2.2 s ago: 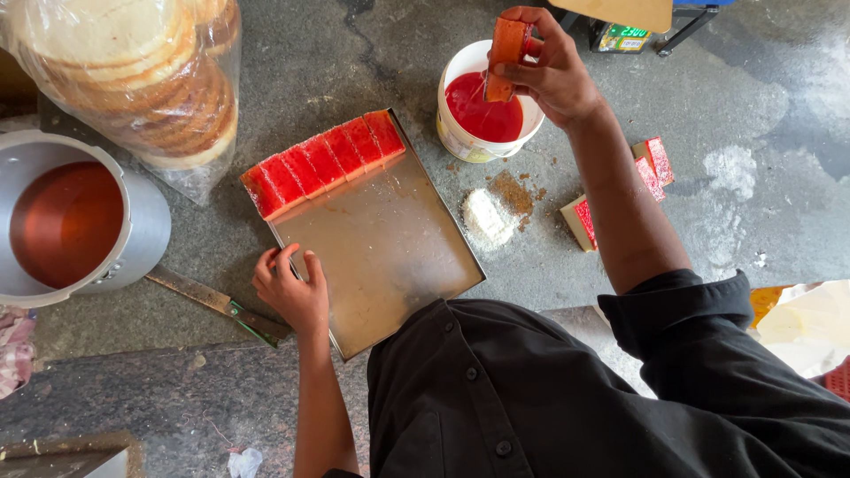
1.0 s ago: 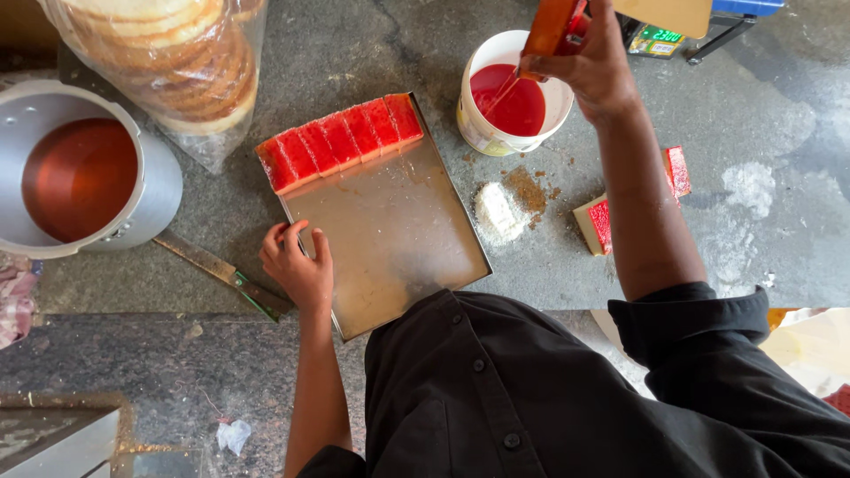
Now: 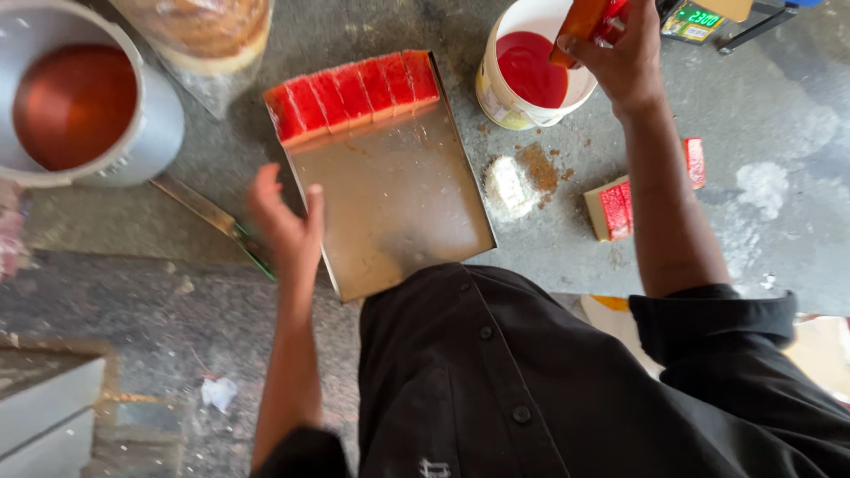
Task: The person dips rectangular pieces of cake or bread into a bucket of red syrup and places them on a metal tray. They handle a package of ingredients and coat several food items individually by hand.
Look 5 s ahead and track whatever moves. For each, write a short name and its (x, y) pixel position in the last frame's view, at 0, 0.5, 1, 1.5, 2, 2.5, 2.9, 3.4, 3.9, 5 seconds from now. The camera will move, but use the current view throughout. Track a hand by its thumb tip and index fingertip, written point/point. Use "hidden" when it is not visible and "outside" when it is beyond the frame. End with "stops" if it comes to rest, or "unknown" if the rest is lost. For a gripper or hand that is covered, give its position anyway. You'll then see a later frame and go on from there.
red-topped cake slice: (584, 27) (569, 48) (542, 163) (513, 184) (528, 184) (498, 185) (340, 169) (280, 165) (324, 174) (324, 174)
red-topped cake slice: (608, 211) (608, 211) (608, 211) (608, 211) (608, 211) (608, 211) (608, 211) (608, 211) hidden (547, 58)
left hand: (303, 191)/(268, 178) (270, 206)/(233, 196) (318, 205)/(288, 193) (318, 206)/(291, 194) (318, 209)/(295, 196) (319, 210)/(295, 197) (322, 212)/(296, 191) (316, 211)/(294, 187) (322, 209)/(304, 189) (326, 213)/(311, 204)
right hand: (565, 44)/outside (556, 40)/(580, 8) (533, 174)/(536, 115) (503, 194)/(527, 158) (541, 190)/(550, 139) (521, 186)/(518, 128) (372, 173)/(377, 134) (314, 186)/(319, 128) (544, 185)/(561, 158) (550, 58)/(566, 23)

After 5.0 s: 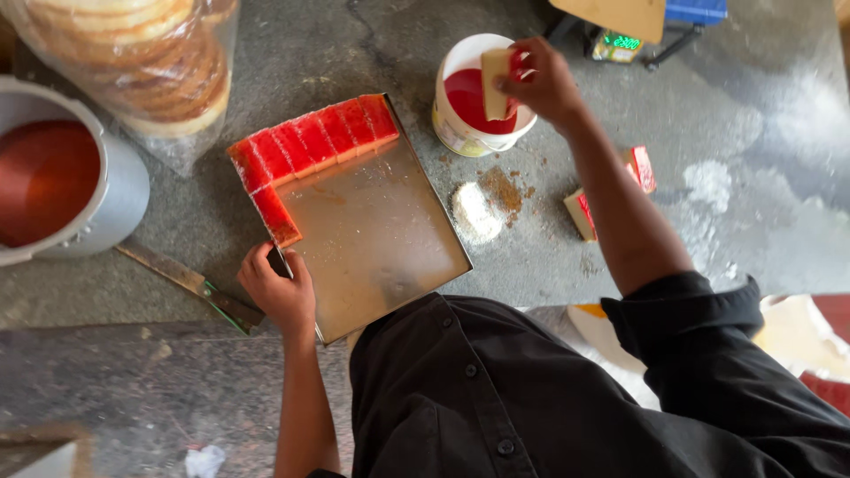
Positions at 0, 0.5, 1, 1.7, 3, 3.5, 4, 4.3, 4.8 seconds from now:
red-topped cake slice: (499, 84) (486, 116) (484, 103) (484, 109) (516, 98) (509, 57) (509, 87) (504, 100) (484, 101)
right hand: (502, 84)/(515, 50) (480, 139)/(481, 123) (475, 138)/(488, 101) (476, 137)/(475, 102) (507, 111)/(511, 75) (526, 36)/(526, 23) (502, 76)/(500, 67) (497, 113)/(509, 80) (477, 123)/(471, 94)

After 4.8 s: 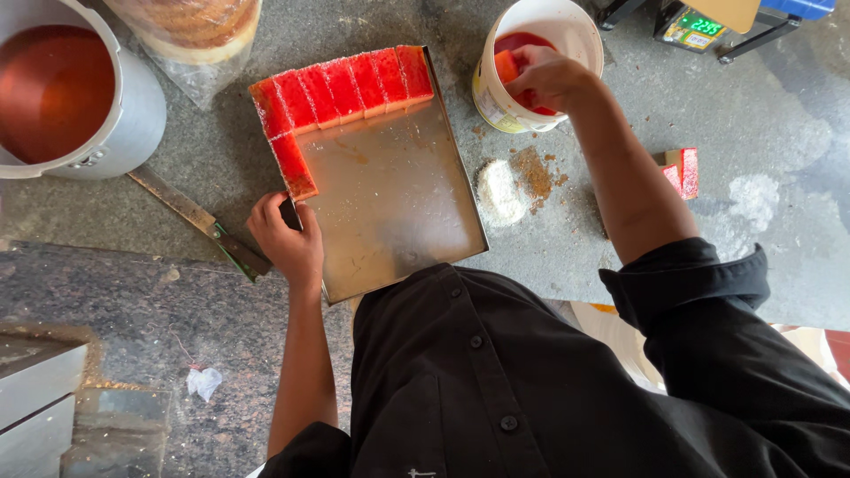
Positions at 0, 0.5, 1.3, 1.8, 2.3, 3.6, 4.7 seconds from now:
red-topped cake slice: (510, 68) (528, 59) (578, 26) (578, 29) (575, 27) (516, 185) (530, 200)
left hand: (298, 206)/(285, 195) (298, 205)/(285, 196) (297, 205)/(285, 196) (297, 205)/(284, 195) (294, 206)/(281, 196) (302, 212)/(289, 203) (310, 220)/(295, 212)
right hand: (501, 91)/(498, 60) (523, 64)/(519, 21) (559, 46)/(566, 13) (564, 49)/(567, 16) (559, 43)/(566, 9) (503, 195)/(531, 164) (547, 215)/(537, 190)

